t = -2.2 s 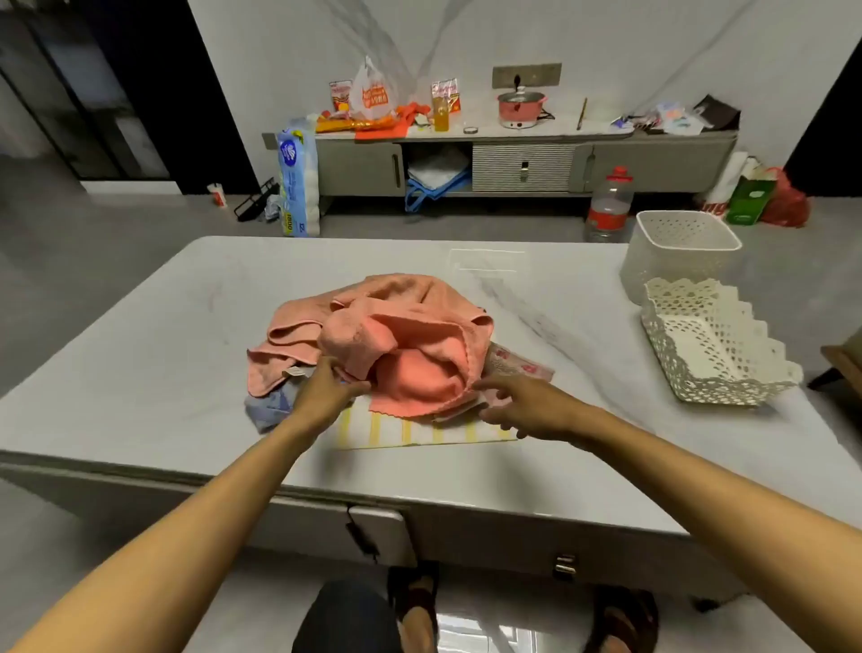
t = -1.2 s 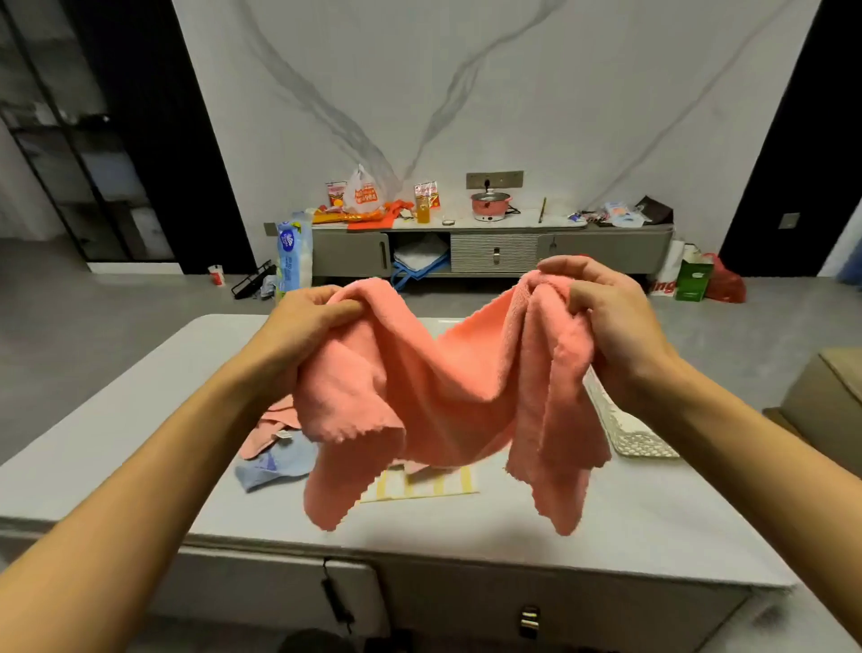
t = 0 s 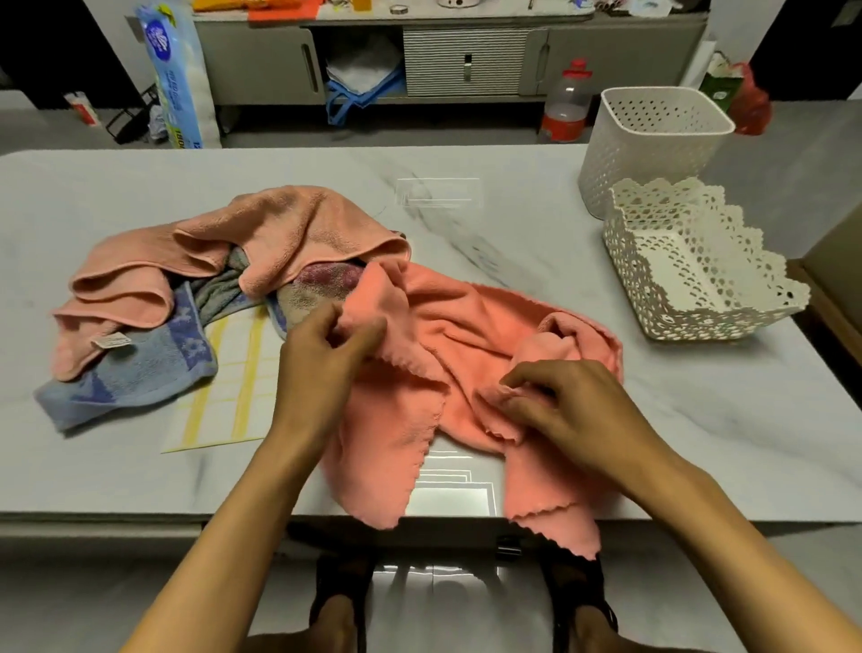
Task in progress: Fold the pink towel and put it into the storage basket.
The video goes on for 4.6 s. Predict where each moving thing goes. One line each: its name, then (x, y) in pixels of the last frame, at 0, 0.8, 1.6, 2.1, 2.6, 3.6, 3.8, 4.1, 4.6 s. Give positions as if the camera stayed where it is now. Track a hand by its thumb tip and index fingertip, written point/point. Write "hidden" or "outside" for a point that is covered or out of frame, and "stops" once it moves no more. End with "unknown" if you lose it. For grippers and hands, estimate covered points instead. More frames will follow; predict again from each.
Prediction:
coral pink towel with scalloped edges: (465, 377) (467, 378) (479, 389) (478, 391) (478, 395) (454, 641) outside (466, 579) (496, 544)
left hand: (383, 322)/(374, 331) (410, 311)/(431, 304) (467, 346)/(487, 336) (470, 353)/(491, 337) (468, 360)/(486, 347) unknown
right hand: (498, 397)/(495, 392) (481, 432)/(494, 411) (481, 346)/(479, 342) (481, 344)/(484, 343) (484, 358)/(476, 342) outside outside outside outside

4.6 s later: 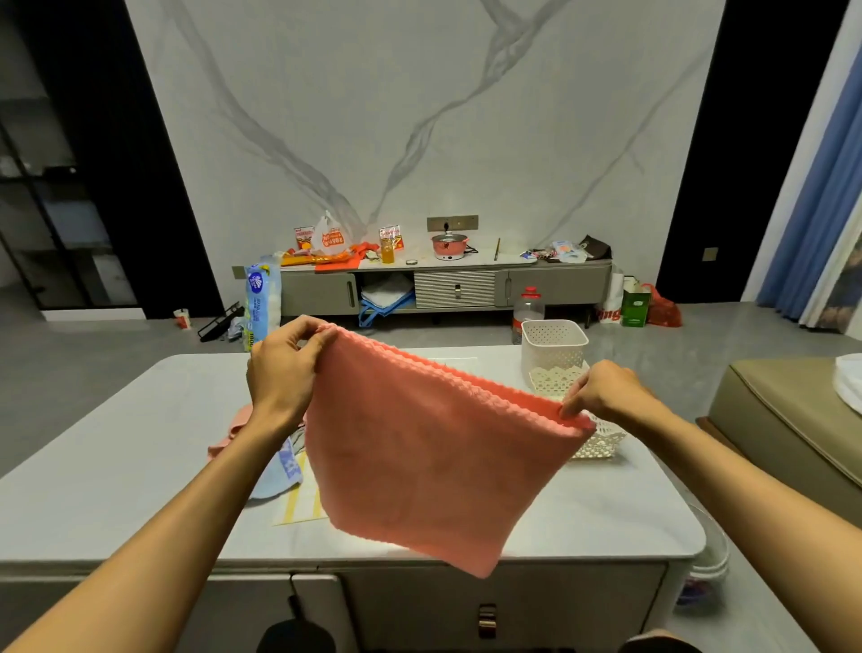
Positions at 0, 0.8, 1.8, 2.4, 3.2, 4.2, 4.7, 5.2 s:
coral pink towel with scalloped edges: (431, 451) (424, 434) (439, 405) (451, 490) (444, 475) (447, 505) (450, 507) (537, 512)
left hand: (329, 323)/(334, 333) (287, 323)/(291, 330) (303, 338)/(308, 356) (349, 366)/(350, 375) (357, 415)/(357, 426) (361, 520)/(339, 501) (378, 495)/(363, 495) (448, 488)/(437, 459)
right hand: (556, 419)/(566, 416) (545, 372)/(571, 395) (589, 341)/(577, 352) (551, 364)/(544, 371) (523, 429)/(524, 433) (540, 516)/(543, 494) (520, 475)/(530, 481) (616, 500)/(635, 473)

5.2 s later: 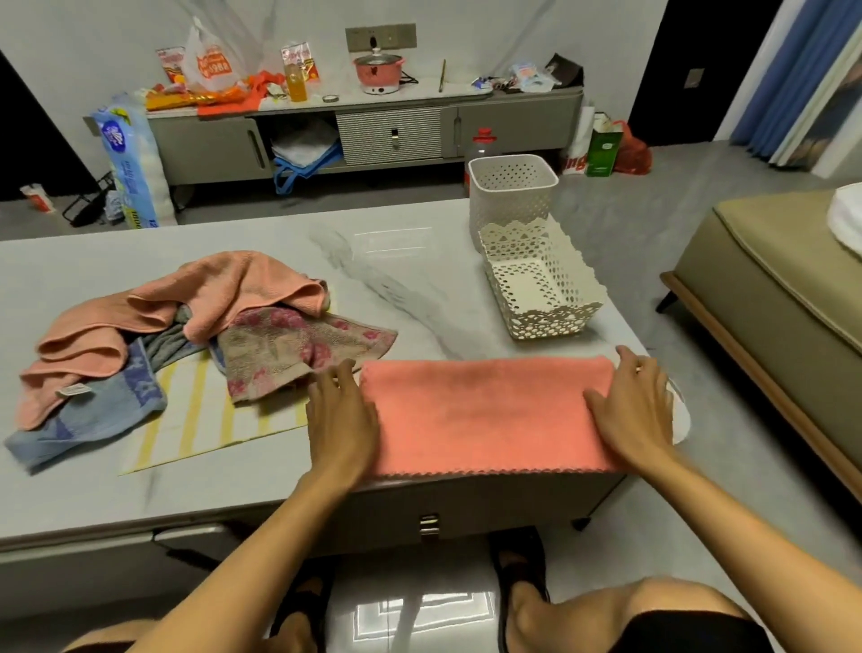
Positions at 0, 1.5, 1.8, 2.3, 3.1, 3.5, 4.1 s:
coral pink towel with scalloped edges: (488, 415) (471, 400) (427, 407) (398, 416) (417, 414) (429, 416) (492, 352)
left hand: (366, 398)/(349, 361) (452, 387)/(442, 352) (358, 362)/(375, 382) (374, 375)/(365, 368) (415, 392)/(397, 353) (411, 394)/(395, 352) (451, 361)/(451, 350)
right hand: (589, 389)/(615, 352) (485, 337)/(486, 332) (362, 404)/(381, 381) (395, 384)/(399, 363) (430, 389)/(449, 351) (444, 377)/(465, 379) (531, 345)/(525, 329)

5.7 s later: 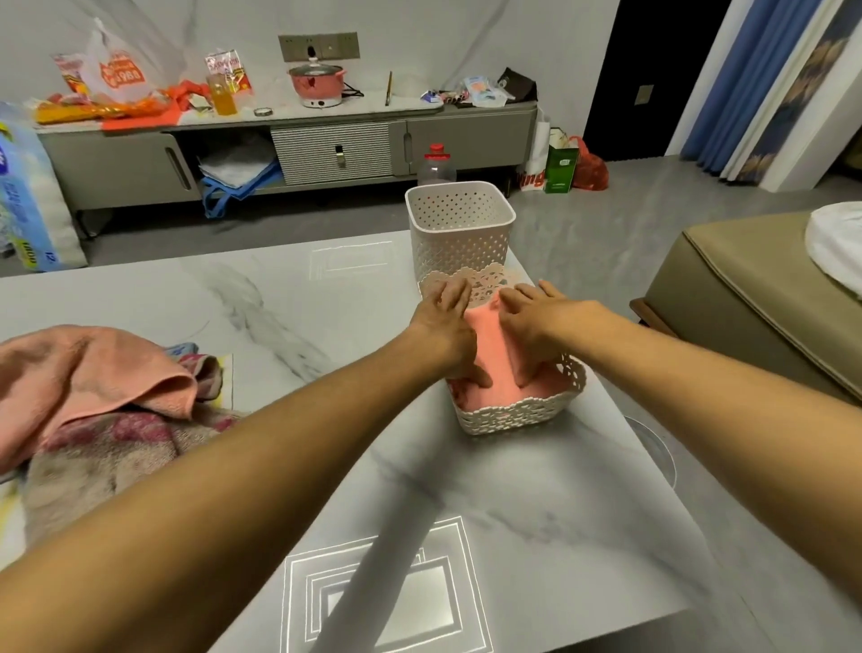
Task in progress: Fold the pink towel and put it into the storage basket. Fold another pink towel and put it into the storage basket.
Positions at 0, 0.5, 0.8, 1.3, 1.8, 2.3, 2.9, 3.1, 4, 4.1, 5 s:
coral pink towel with scalloped edges: (501, 357) (494, 362) (489, 364) (474, 368) stops
pale pink hemmed towel with loop: (67, 377) (67, 377) (67, 377) (67, 377) (67, 377) (137, 363) (65, 289) (101, 308) (365, 533) (360, 535) (357, 566)

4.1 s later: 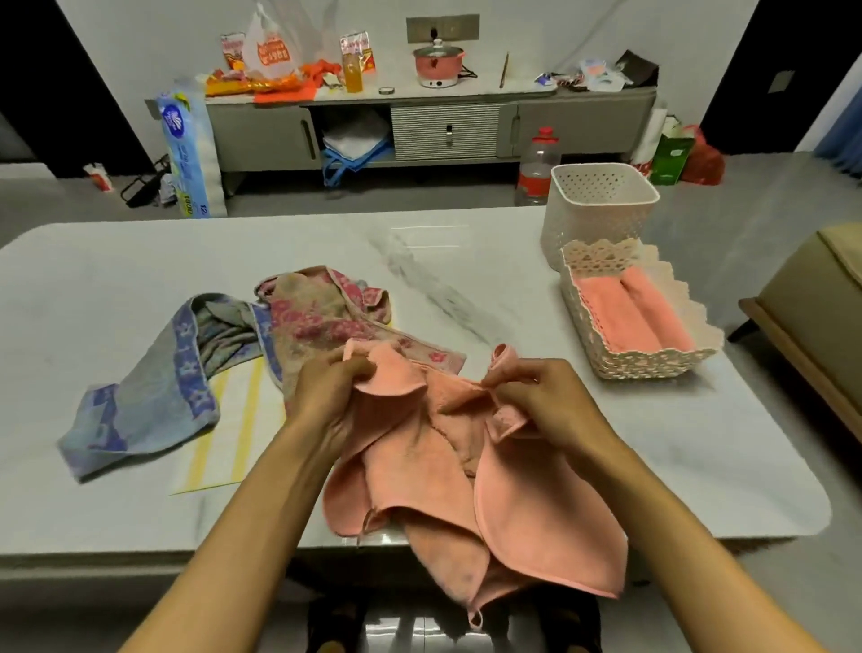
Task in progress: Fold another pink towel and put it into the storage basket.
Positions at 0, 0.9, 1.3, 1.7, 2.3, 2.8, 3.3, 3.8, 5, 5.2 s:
pale pink hemmed towel with loop: (465, 464) (466, 485) (484, 482) (483, 481) (484, 481) (484, 477) (449, 387) (432, 350) (410, 323) (415, 327)
left hand: (382, 374)/(381, 360) (407, 350)/(411, 317) (453, 380)/(466, 377) (446, 381)/(468, 381) (456, 390)/(470, 391) (459, 394)/(471, 389) (337, 213)/(358, 209) (71, 137)/(89, 147) (62, 73)/(87, 100) (51, 73)/(73, 104)
right hand: (500, 396)/(483, 390) (459, 388)/(455, 392) (457, 397)/(464, 388) (454, 396)/(465, 387) (456, 397)/(468, 393) (468, 391)/(467, 386) (594, 361)/(610, 358) (800, 328)/(845, 398) (817, 320)/(765, 334) outside

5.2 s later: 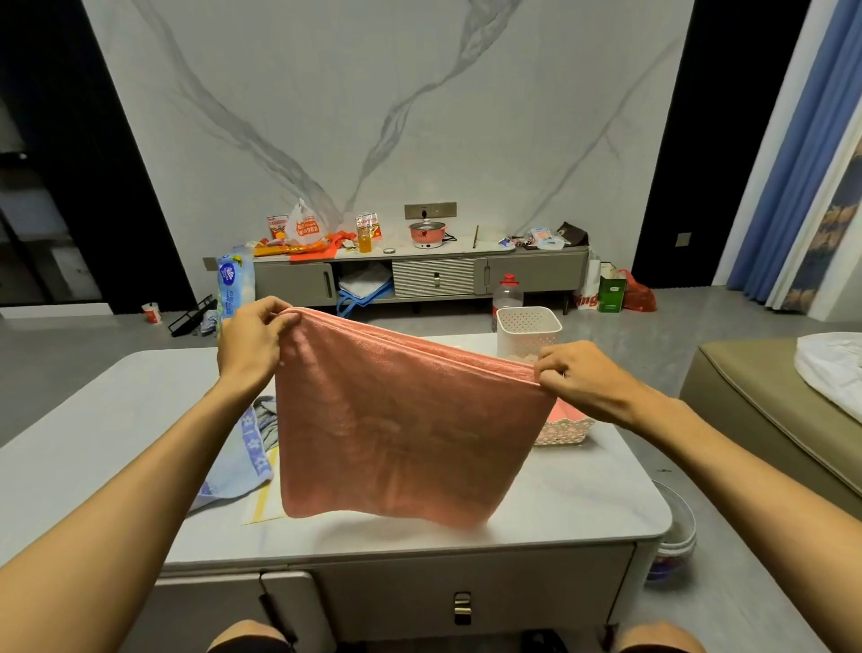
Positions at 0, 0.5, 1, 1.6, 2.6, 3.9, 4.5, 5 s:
pale pink hemmed towel with loop: (407, 417) (426, 439) (434, 382) (450, 485) (432, 464) (430, 457) (433, 464) (434, 465)
left hand: (294, 308)/(297, 316) (323, 319)/(324, 329) (317, 312)/(321, 319) (342, 358)/(337, 367) (380, 558)/(380, 535) (361, 495)/(367, 490) (391, 544)/(406, 518) (367, 487)/(370, 502)
right hand: (538, 374)/(556, 395) (556, 334)/(562, 336) (568, 317)/(565, 325) (560, 349)/(556, 355) (419, 557)/(418, 539) (392, 528)/(394, 521) (449, 544)/(445, 527) (501, 499)/(496, 501)

